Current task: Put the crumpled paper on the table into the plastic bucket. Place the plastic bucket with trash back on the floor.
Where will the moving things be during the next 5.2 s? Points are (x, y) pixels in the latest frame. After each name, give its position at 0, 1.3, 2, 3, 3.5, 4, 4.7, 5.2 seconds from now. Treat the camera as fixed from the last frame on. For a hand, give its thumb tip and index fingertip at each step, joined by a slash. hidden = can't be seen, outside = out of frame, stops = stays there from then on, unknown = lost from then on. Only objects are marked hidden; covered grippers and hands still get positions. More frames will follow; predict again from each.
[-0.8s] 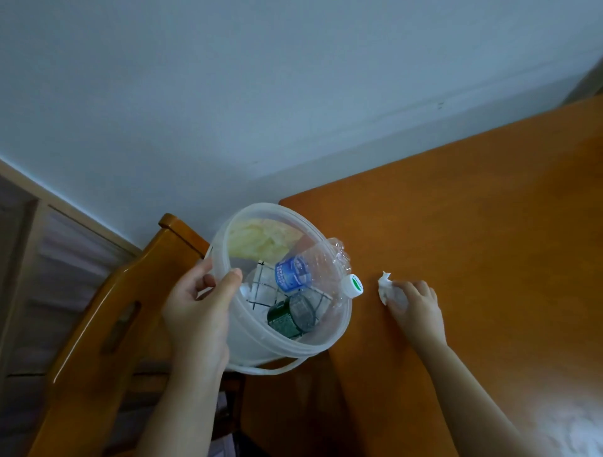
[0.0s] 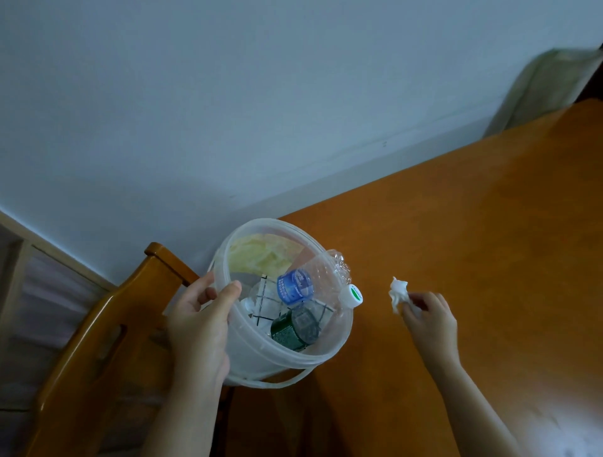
translucent plastic bucket with trash: (281, 298) (317, 410) outside hidden hidden hidden outside outside
crumpled white paper: (400, 295) (266, 438) outside hidden hidden hidden outside outside
left hand: (236, 279)/(221, 266) (230, 366)/(232, 327) outside unknown
right hand: (403, 303)/(406, 295) outside/(482, 417) unknown

